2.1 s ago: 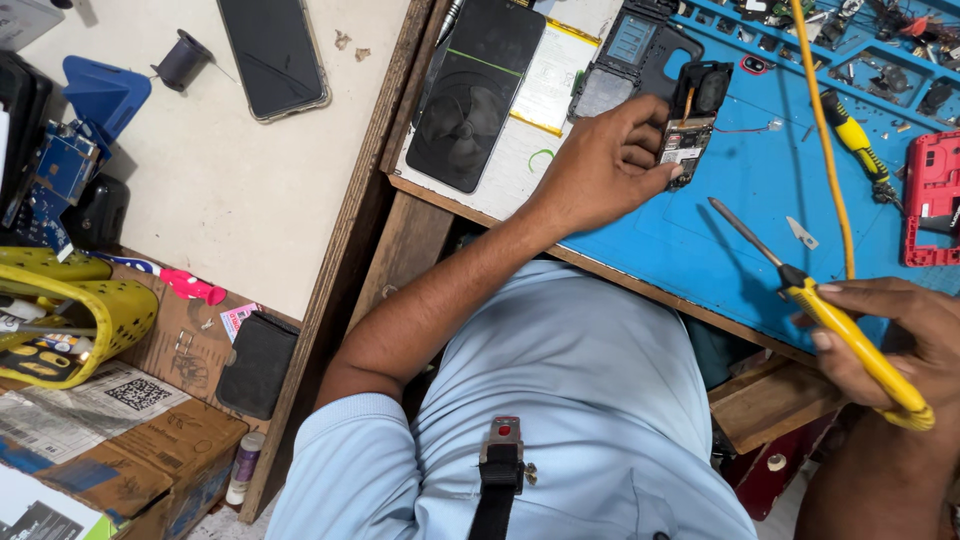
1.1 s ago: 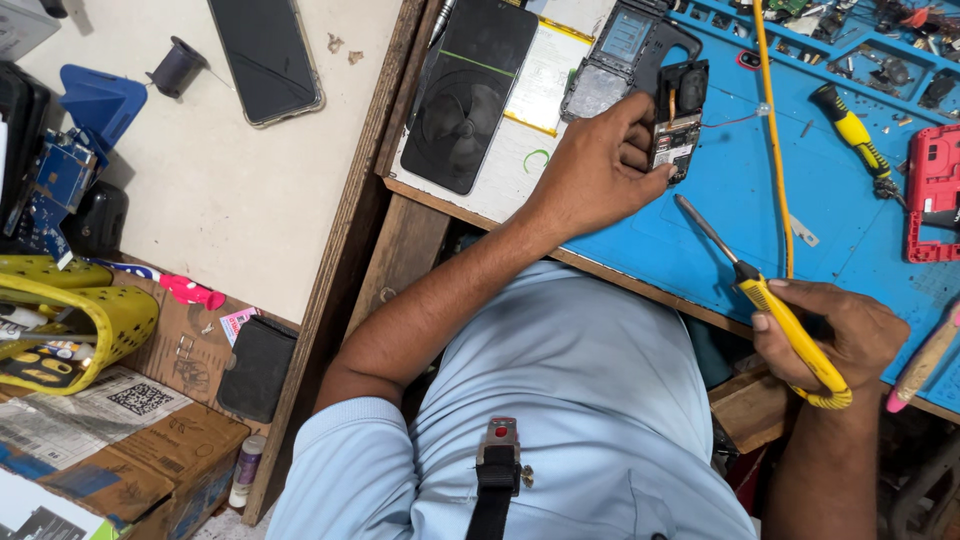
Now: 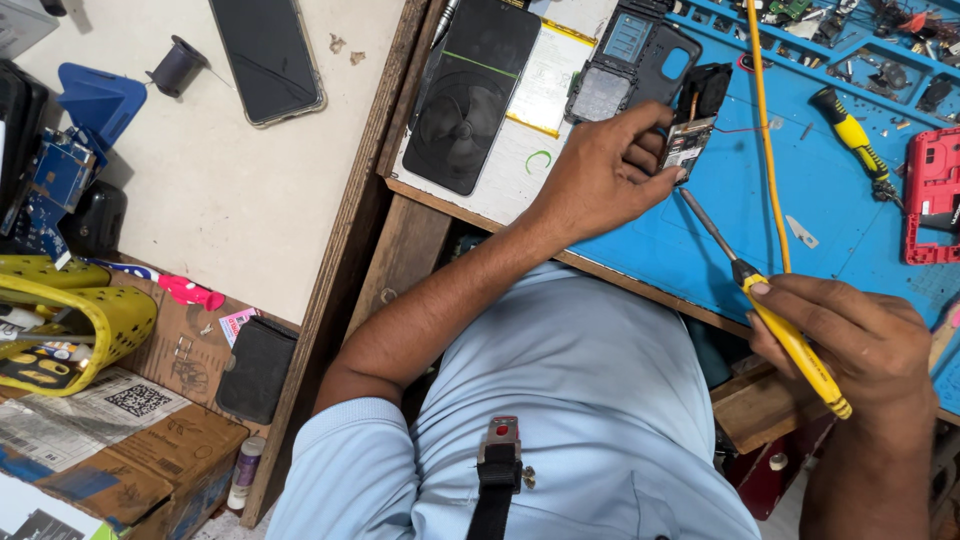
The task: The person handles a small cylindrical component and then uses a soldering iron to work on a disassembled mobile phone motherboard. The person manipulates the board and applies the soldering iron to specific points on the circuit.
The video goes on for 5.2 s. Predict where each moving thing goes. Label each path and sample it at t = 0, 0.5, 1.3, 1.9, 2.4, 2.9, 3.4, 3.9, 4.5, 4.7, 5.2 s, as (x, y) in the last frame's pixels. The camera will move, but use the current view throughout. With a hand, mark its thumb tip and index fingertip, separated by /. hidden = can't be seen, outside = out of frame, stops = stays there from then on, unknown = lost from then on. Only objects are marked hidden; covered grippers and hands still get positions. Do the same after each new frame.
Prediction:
yellow soldering iron: (766, 305) (766, 303) (769, 299) (764, 298) (778, 301) (775, 296) (778, 293) (776, 292) (774, 292) (786, 302) (789, 297)
right hand: (747, 313)/(759, 288) (751, 314)/(757, 287) (749, 315)/(754, 279) (754, 311)/(754, 278) (759, 313)/(767, 280) (759, 304)/(762, 275) (764, 302)/(760, 262) (759, 305)/(755, 261) (760, 305)/(759, 267) (770, 311)/(769, 272) (776, 306)/(777, 271)

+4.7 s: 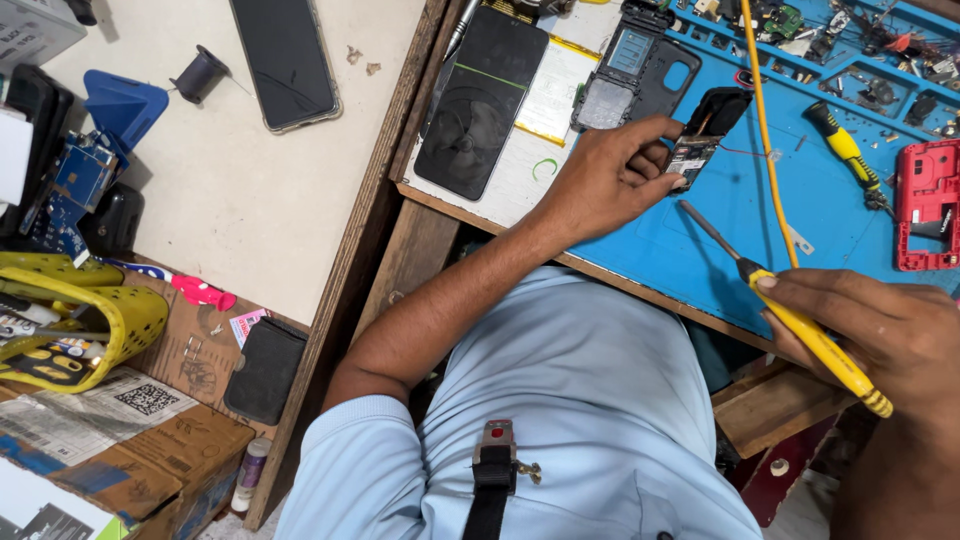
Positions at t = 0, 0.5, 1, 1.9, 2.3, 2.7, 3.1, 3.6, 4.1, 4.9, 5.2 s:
phone motherboard with attached screen: (702, 138) (699, 138) (702, 141) (704, 140) (703, 140) (703, 140) (702, 140) (701, 139) (699, 139) (688, 135) (679, 137)
right hand: (767, 316)/(766, 277) (773, 310)/(773, 276) (768, 310)/(766, 274) (768, 306)/(762, 266) (774, 307)/(772, 271) (769, 306)/(767, 267) (777, 307)/(765, 265) (770, 305)/(764, 267) (770, 309)/(768, 268) (778, 301)/(798, 283) (793, 294)/(804, 285)

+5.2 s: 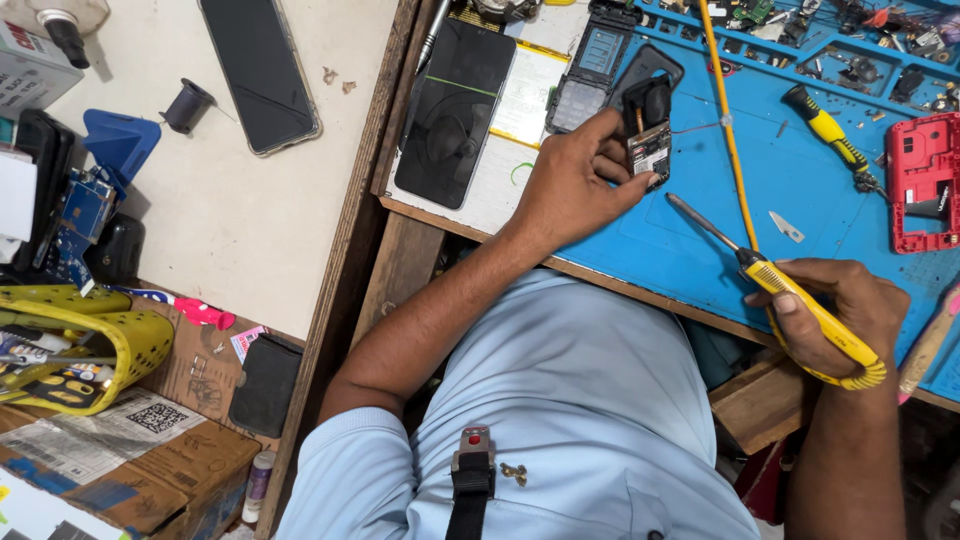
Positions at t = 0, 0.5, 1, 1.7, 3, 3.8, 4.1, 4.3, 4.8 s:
yellow soldering iron: (777, 280) (767, 281) (766, 278) (761, 281) (769, 279) (764, 282) (763, 282) (757, 283) (750, 282)
left hand: (650, 178)/(637, 144) (649, 176)/(634, 140) (650, 177)/(640, 131) (651, 177)/(644, 123) (650, 178)/(640, 126) (650, 180)/(640, 137) (649, 181)/(642, 134) (651, 179)/(644, 131) (652, 181)/(644, 123)
right hand: (778, 284)/(790, 274) (768, 283)/(781, 270) (769, 281)/(782, 271) (754, 282)/(771, 272) (763, 285)/(783, 271) (765, 284)/(781, 282) (764, 284)/(779, 281) (757, 283)/(771, 277) (749, 285)/(769, 281)

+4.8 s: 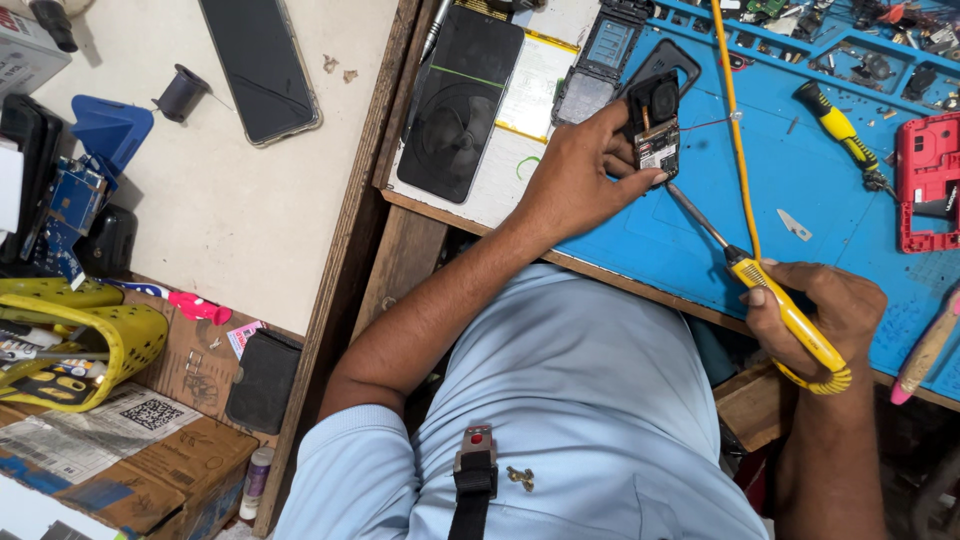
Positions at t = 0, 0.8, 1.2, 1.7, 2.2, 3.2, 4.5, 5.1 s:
right hand: (754, 280)/(774, 276) (752, 282)/(771, 274) (753, 281)/(772, 274) (755, 283)/(771, 274) (753, 282)/(769, 273) (776, 285)/(789, 277) (778, 283)/(787, 281) (761, 288)/(775, 278)

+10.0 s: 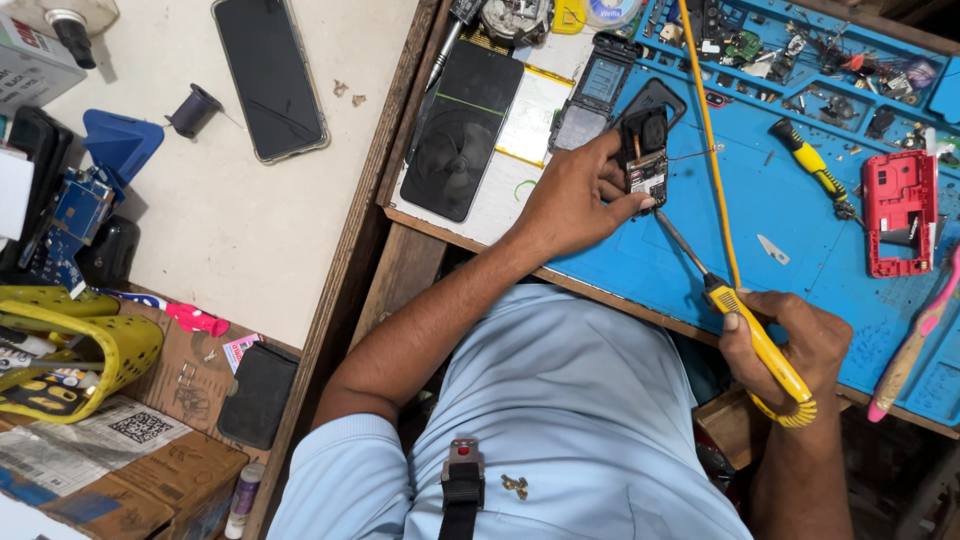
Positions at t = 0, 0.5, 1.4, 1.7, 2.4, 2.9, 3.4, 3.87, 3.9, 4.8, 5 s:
yellow soldering iron: (730, 305) (811, 318) (891, 266) (901, 256) (876, 223) (876, 225) (893, 239) (907, 248) (905, 247) (911, 246) (890, 241)
phone motherboard with attached screen: (645, 159) (648, 159) (753, 240) (769, 248) (755, 264) (747, 264) (758, 266) (767, 272) (767, 271) (755, 270) (750, 227)
left hand: (646, 200)/(638, 156) (654, 204)/(652, 149) (730, 233)/(736, 252) (730, 265)/(700, 264) (785, 261)/(811, 225) (774, 255)/(801, 219) (772, 279)/(794, 245) (771, 297)/(782, 276) (771, 298)/(783, 277) (734, 297)/(752, 302) (740, 302)/(739, 311)
right hand: (735, 312)/(750, 301) (819, 349)/(834, 319) (786, 272)/(858, 282) (794, 264)/(872, 267) (785, 253)/(864, 221) (781, 253)/(858, 223) (797, 264)/(877, 246) (813, 272)/(887, 259) (812, 272)/(884, 257) (822, 276)/(886, 258) (805, 277)/(873, 252)

